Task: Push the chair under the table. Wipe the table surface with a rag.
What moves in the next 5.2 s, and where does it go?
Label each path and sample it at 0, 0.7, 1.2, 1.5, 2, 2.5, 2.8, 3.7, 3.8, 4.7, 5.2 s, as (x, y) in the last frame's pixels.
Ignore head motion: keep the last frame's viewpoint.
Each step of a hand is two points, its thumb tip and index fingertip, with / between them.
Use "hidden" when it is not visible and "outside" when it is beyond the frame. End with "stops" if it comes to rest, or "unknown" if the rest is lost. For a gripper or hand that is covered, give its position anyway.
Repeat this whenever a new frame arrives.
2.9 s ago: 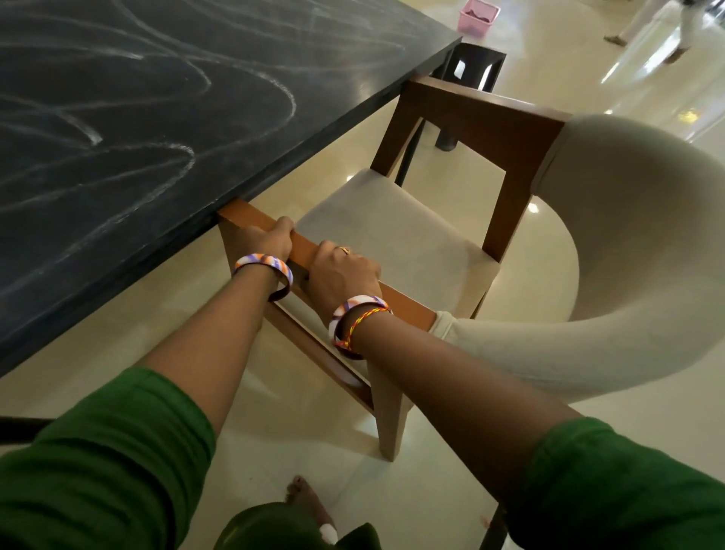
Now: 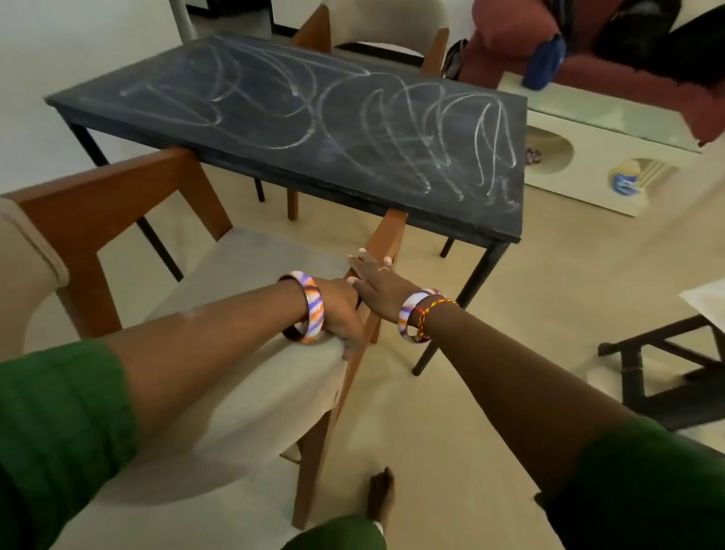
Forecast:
wooden armchair with beige upholstery: (232, 312) (280, 317) stops
purple checkered rag: outside outside outside outside outside outside outside (645, 200) (613, 187) (505, 174) (511, 175)
left hand: (345, 357)/(339, 331) (626, 278)/(622, 270) outside outside outside outside outside (635, 178)/(634, 177) (604, 167)/(605, 166) (433, 212)/(428, 237) (436, 207)/(438, 231)
right hand: (350, 277)/(349, 254) (637, 261)/(623, 268) outside outside outside outside outside (658, 199)/(654, 178) (627, 186)/(625, 164) (494, 170)/(480, 150) (503, 171)/(482, 155)

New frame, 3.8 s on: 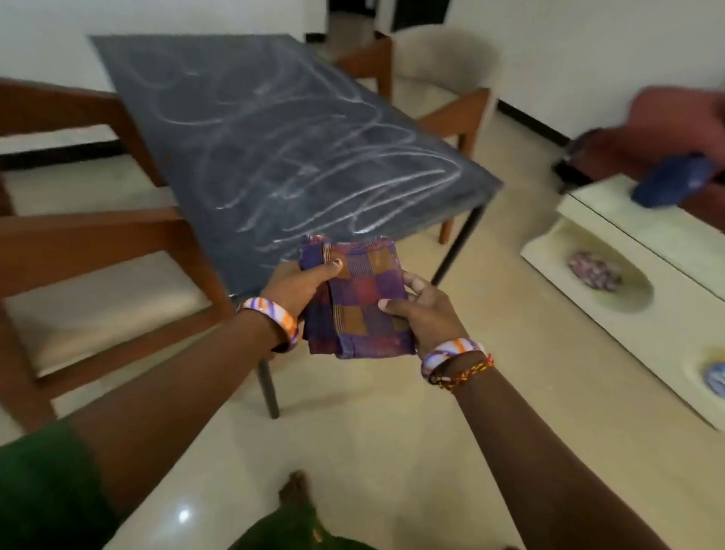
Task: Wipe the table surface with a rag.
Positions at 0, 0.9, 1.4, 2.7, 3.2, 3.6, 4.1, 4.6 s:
purple checkered rag: (357, 298) (349, 237) (349, 240) (365, 226) (355, 231) (291, 254) (282, 259) (301, 248)
left hand: (342, 264)/(347, 263) (189, 224)/(208, 254) stops
right hand: (376, 307)/(378, 275) (326, 225)/(339, 201) (329, 230)/(329, 205) (343, 219)/(350, 195) (335, 221)/(340, 195) (268, 251)/(261, 218) (256, 254)/(249, 223) (272, 246)/(268, 213)

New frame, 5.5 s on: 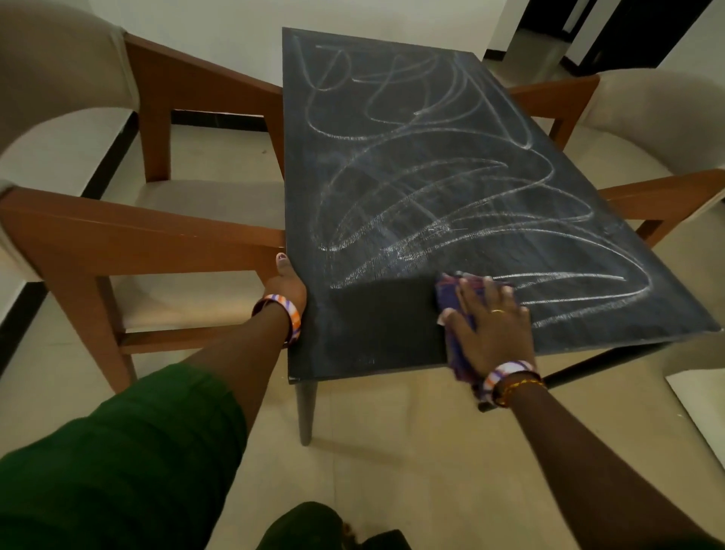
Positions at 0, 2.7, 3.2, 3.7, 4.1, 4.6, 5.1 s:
purple checkered rag: (470, 332) (467, 341) (303, 345) (305, 267) (305, 285) (300, 306) (404, 300)
right hand: (454, 310)/(468, 278) (451, 372)/(460, 322) (275, 358)/(313, 321) (293, 262)/(307, 221) (293, 289)/(306, 236) (285, 317)/(297, 256) (393, 279)/(421, 251)

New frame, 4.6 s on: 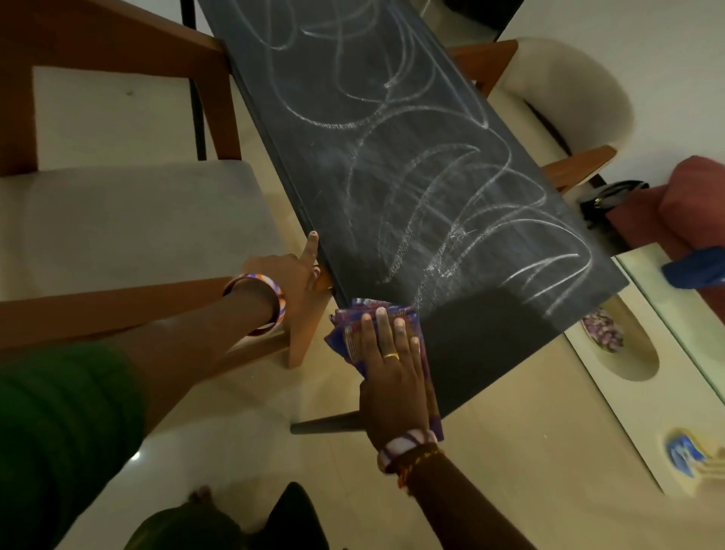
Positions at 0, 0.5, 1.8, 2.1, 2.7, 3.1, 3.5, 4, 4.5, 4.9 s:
purple checkered rag: (382, 357) (459, 321) (485, 298) (416, 289) (423, 288) (395, 303) (482, 299) (484, 295) (429, 294) (375, 290)
left hand: (315, 274)/(319, 223) (319, 256)/(318, 214) stops
right hand: (361, 368)/(363, 303) (448, 304)/(465, 270) (462, 286)/(456, 264) (404, 269)/(390, 245) (420, 276)/(410, 249) (381, 282)/(376, 249) (473, 293)/(477, 268) (474, 297)/(479, 262) (413, 257)/(427, 234) (333, 263)/(344, 224)

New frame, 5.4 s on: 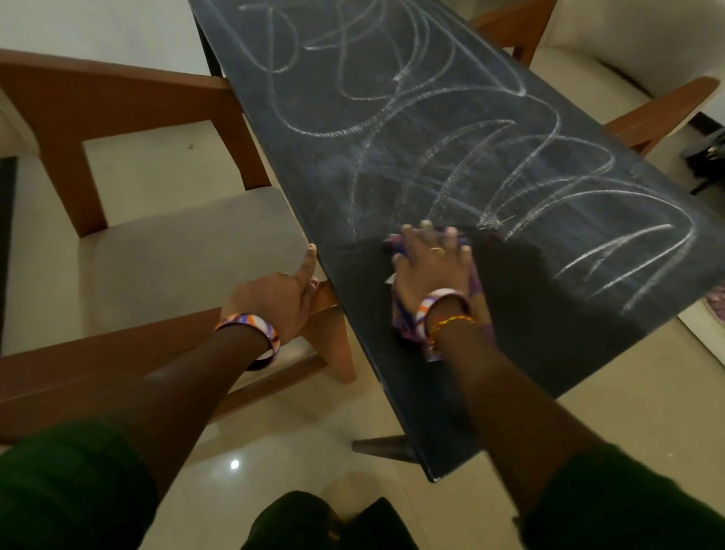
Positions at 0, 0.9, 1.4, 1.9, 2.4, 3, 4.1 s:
purple checkered rag: (437, 289) (496, 274) (431, 279) (381, 281) (436, 262) (445, 261) (508, 259)
right hand: (390, 257)/(397, 222) (470, 241)/(476, 214) (412, 240)/(413, 212) (338, 251)/(335, 220) (391, 232)/(393, 206) (402, 225)/(406, 200) (493, 229)/(500, 214)

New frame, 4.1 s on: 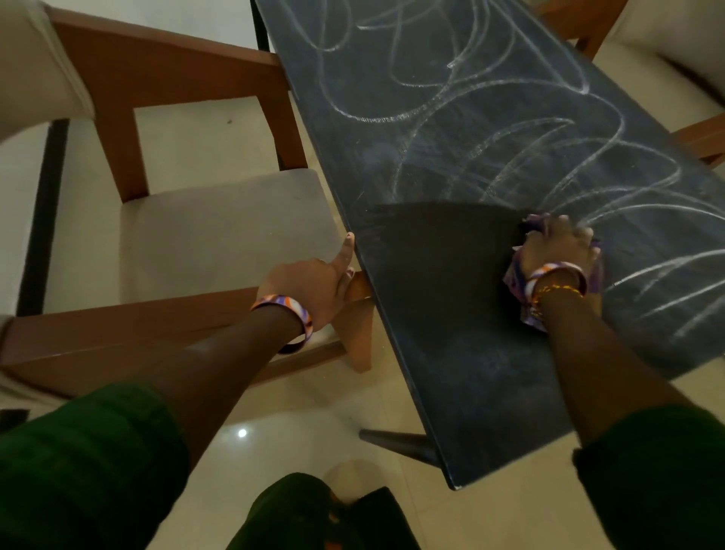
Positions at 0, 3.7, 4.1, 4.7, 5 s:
purple checkered rag: (552, 270) (532, 250) (424, 222) (458, 226) (507, 228)
left hand: (353, 263)/(353, 219) (327, 183)/(325, 166) (312, 197)/(319, 181) (321, 184)/(324, 166) (330, 163)/(320, 123)
right hand: (540, 236)/(549, 221) (514, 215)/(539, 206) (396, 192)/(414, 163) (417, 190)/(436, 164) (491, 191)/(512, 173)

